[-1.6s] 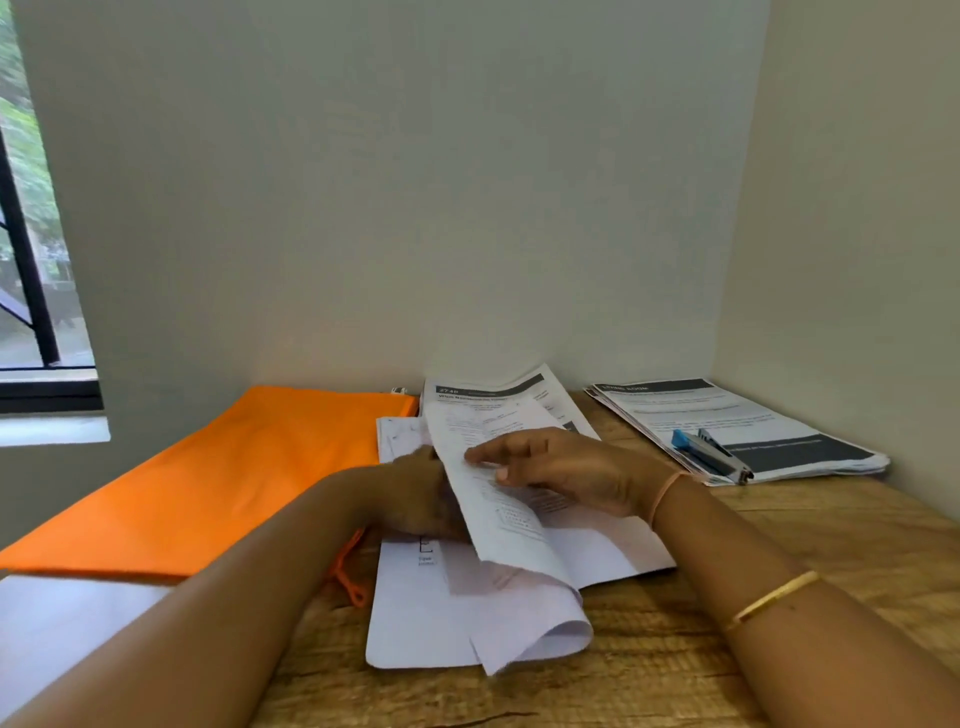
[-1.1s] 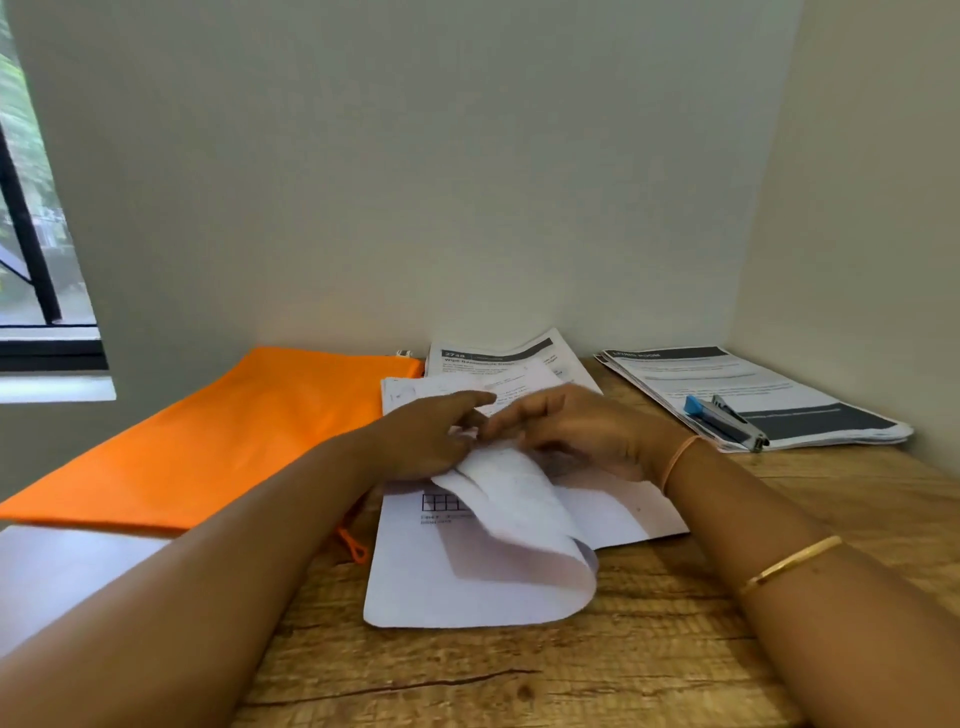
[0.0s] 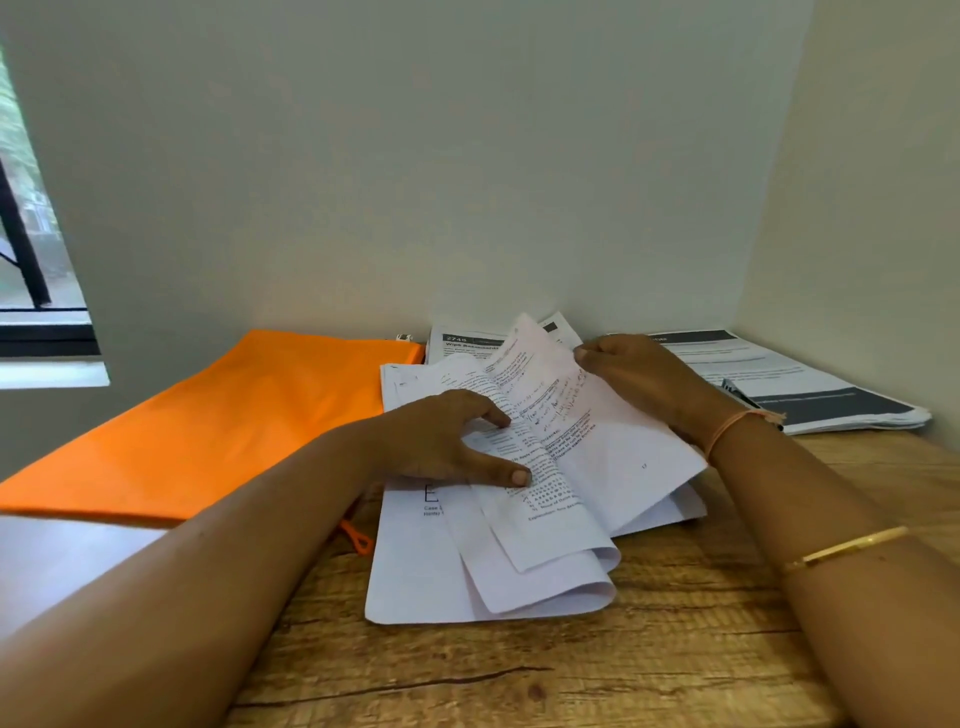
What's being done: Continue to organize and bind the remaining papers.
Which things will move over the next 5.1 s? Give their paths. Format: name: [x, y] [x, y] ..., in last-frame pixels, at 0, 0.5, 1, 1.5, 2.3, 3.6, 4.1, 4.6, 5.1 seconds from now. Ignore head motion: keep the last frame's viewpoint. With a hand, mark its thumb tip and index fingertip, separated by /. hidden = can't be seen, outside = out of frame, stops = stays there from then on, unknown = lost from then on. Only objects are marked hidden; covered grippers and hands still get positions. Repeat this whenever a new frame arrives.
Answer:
left hand: [529, 474]/[517, 419] [476, 409]/[444, 341] [496, 402]/[483, 425] [529, 467]/[483, 413] [528, 468]/[492, 414] [518, 429]/[485, 423] [522, 457]/[481, 402] [520, 467]/[492, 397] [522, 364]/[525, 418]
right hand: [572, 348]/[566, 364] [512, 378]/[486, 407] [550, 369]/[526, 363] [587, 364]/[562, 357] [575, 327]/[559, 350] [582, 372]/[576, 382] [585, 353]/[574, 357] [586, 367]/[588, 389] [546, 352]/[527, 368]

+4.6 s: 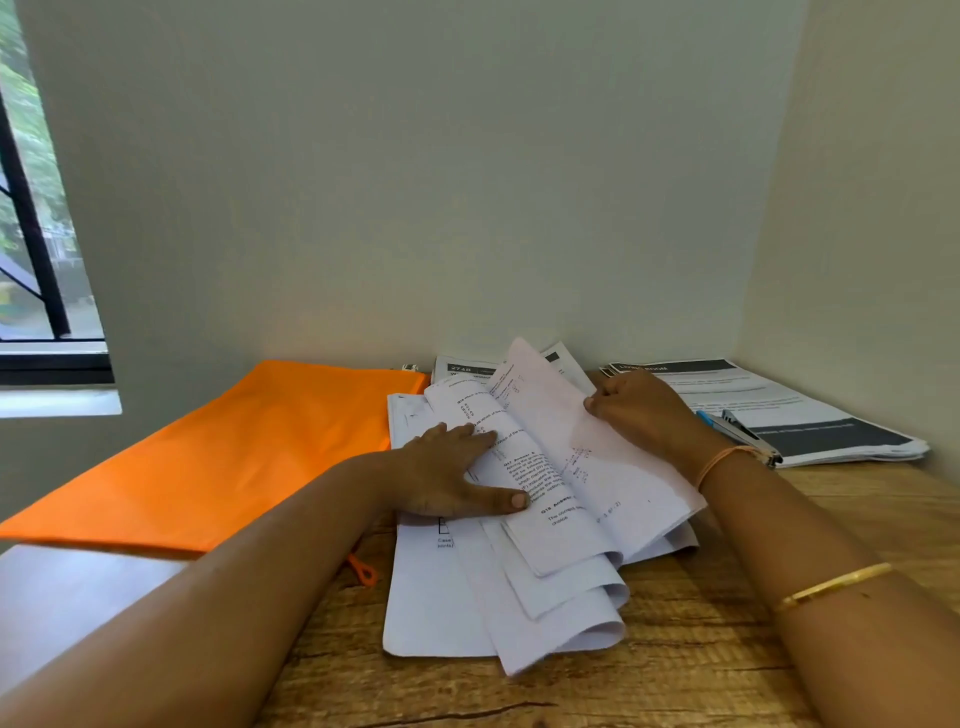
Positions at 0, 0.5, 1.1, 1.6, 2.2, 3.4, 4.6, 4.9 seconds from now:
left hand: [524, 498]/[496, 427] [524, 397]/[528, 449] [516, 410]/[497, 445] [505, 405]/[496, 446] [543, 459]/[524, 441] [556, 455]/[517, 444] [535, 448]/[511, 437] [524, 482]/[493, 411]
right hand: [587, 399]/[589, 420] [548, 385]/[529, 400] [536, 397]/[525, 398] [581, 403]/[573, 405] [581, 391]/[574, 407] [581, 407]/[567, 405] [591, 405]/[588, 421] [573, 369]/[562, 377]

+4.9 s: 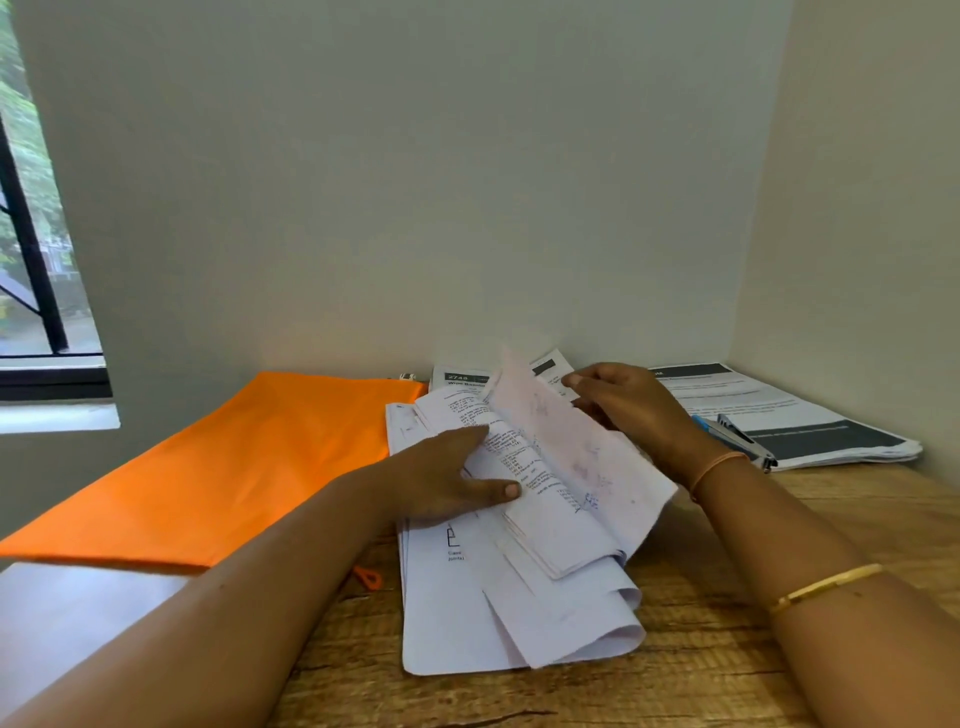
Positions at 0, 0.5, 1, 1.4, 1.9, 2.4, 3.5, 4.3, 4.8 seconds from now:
stack of white printed worksheets: [525, 510] [510, 522] [526, 510] [546, 514] [554, 511] [541, 489] [535, 301] [528, 308] [523, 318]
left hand: [522, 490]/[490, 419] [495, 465]/[512, 448] [475, 388]/[454, 375] [539, 504]/[516, 449] [543, 509]/[534, 458] [521, 467]/[484, 417] [448, 330]/[424, 296] [461, 348]/[460, 337] [479, 377]/[472, 369]
right hand: [568, 377]/[558, 385] [513, 430]/[509, 446] [543, 400]/[548, 419] [542, 403]/[544, 415] [561, 420]/[553, 417] [591, 429]/[577, 414] [629, 328]/[625, 309] [621, 322]/[626, 305] [599, 347]/[601, 326]

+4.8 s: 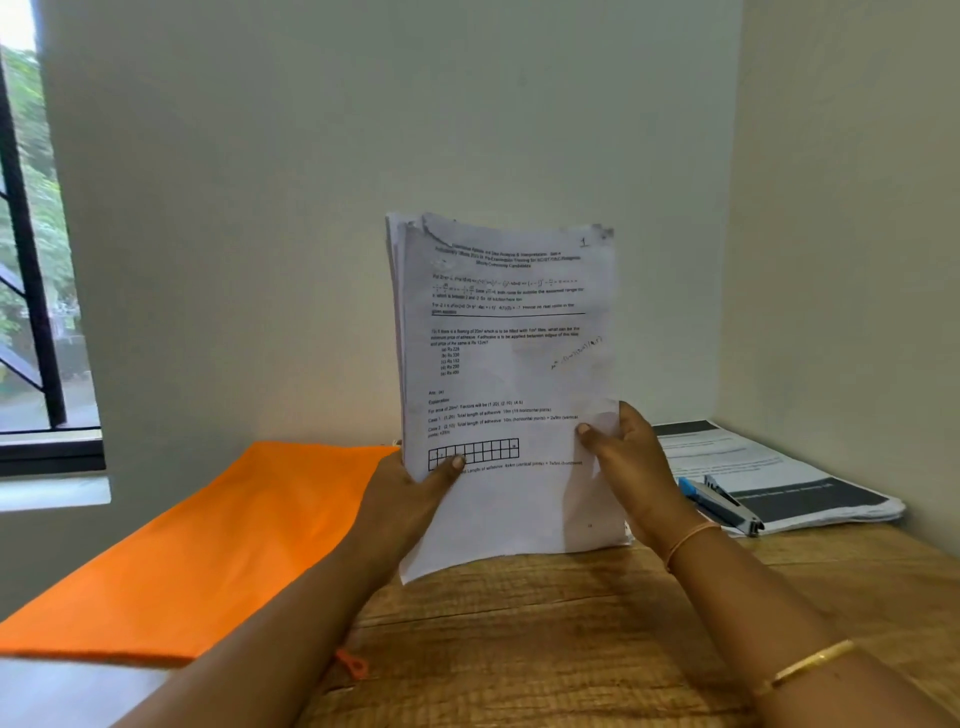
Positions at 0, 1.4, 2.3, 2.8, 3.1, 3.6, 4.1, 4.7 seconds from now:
stack of white printed worksheets: [507, 390] [465, 387] [488, 409] [498, 445] [501, 450] [513, 407] [495, 418] [492, 424]
left hand: [466, 449]/[459, 441] [441, 456]/[442, 439] [377, 433]/[361, 407] [337, 408]/[350, 425] [393, 463]/[399, 453] [404, 419]/[412, 412] [406, 445]/[399, 432] [411, 461]/[408, 445]
right hand: [580, 416]/[581, 396] [569, 439]/[574, 439] [601, 434]/[594, 413] [621, 433]/[611, 418] [622, 431]/[614, 415] [616, 400]/[618, 394] [606, 430]/[602, 406] [602, 454]/[603, 432]

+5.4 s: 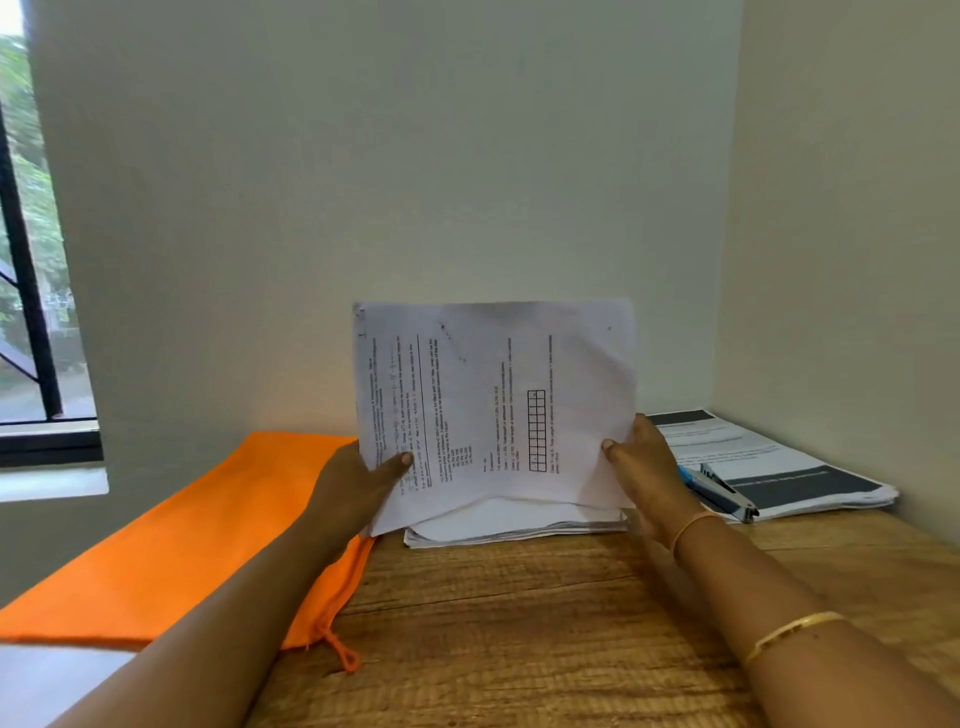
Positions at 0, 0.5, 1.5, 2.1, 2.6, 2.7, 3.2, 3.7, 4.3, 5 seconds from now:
stack of white printed worksheets: [498, 408] [490, 408] [510, 392] [500, 373] [488, 372] [490, 376] [498, 418] [491, 391] [486, 379] [491, 374]
left hand: [411, 447]/[408, 436] [398, 448]/[399, 435] [393, 432]/[388, 415] [446, 460]/[446, 429] [435, 411]/[436, 395] [434, 416]/[440, 407] [438, 475]/[449, 462] [434, 428]/[428, 390] [441, 447]/[435, 429] [434, 443]/[433, 429]
right hand: [609, 441]/[606, 419] [617, 436]/[614, 421] [581, 433]/[561, 416] [592, 396]/[575, 379] [581, 382]/[582, 375] [574, 391]/[578, 392] [584, 456]/[573, 464] [560, 420]/[557, 410] [556, 422]/[548, 413] [555, 430]/[543, 417]

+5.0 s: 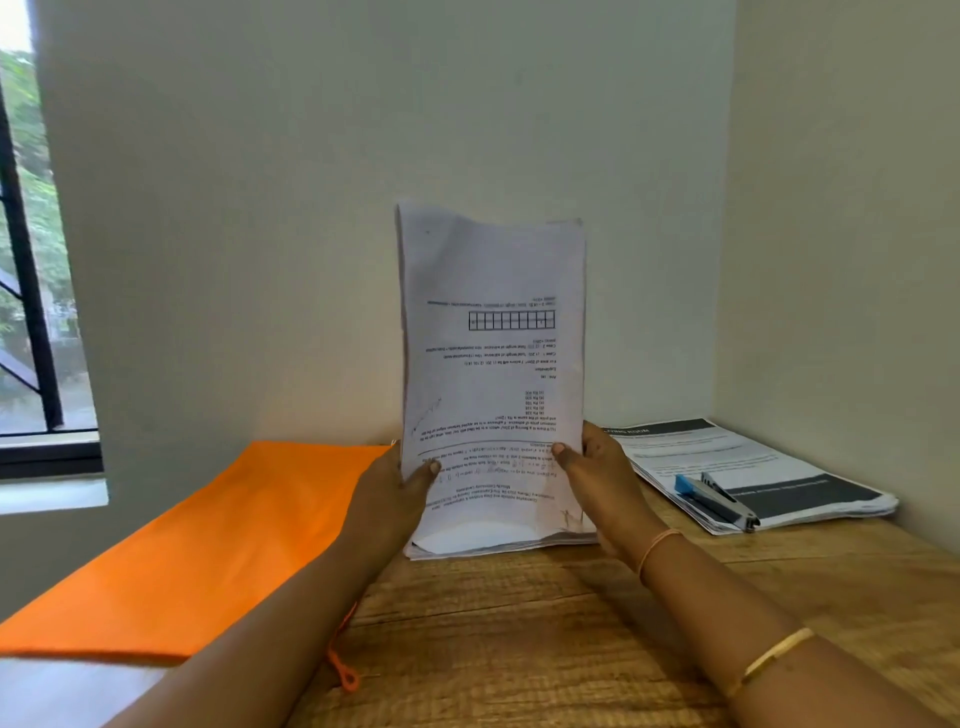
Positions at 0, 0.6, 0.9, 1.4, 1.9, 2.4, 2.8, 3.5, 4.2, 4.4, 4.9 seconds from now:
stack of white printed worksheets: [492, 384] [484, 394] [498, 395] [477, 382] [477, 403] [464, 465] stops
left hand: [435, 453]/[434, 439] [438, 471]/[437, 460] [416, 454]/[413, 451] [522, 503]/[511, 471] [518, 501]/[513, 469] [508, 482]/[514, 481] [501, 483]/[500, 473] [494, 477]/[506, 471] [502, 490]/[509, 488] [505, 488]/[504, 476] [499, 480]/[501, 465]
right hand: [555, 440]/[544, 427] [550, 455]/[538, 445] [554, 459]/[545, 442] [522, 452]/[507, 433] [526, 445]/[512, 438] [520, 462]/[519, 479] [524, 436]/[520, 471] [505, 453]/[508, 492] [624, 441]/[632, 444] [661, 479]/[688, 451] [675, 492]/[704, 484]

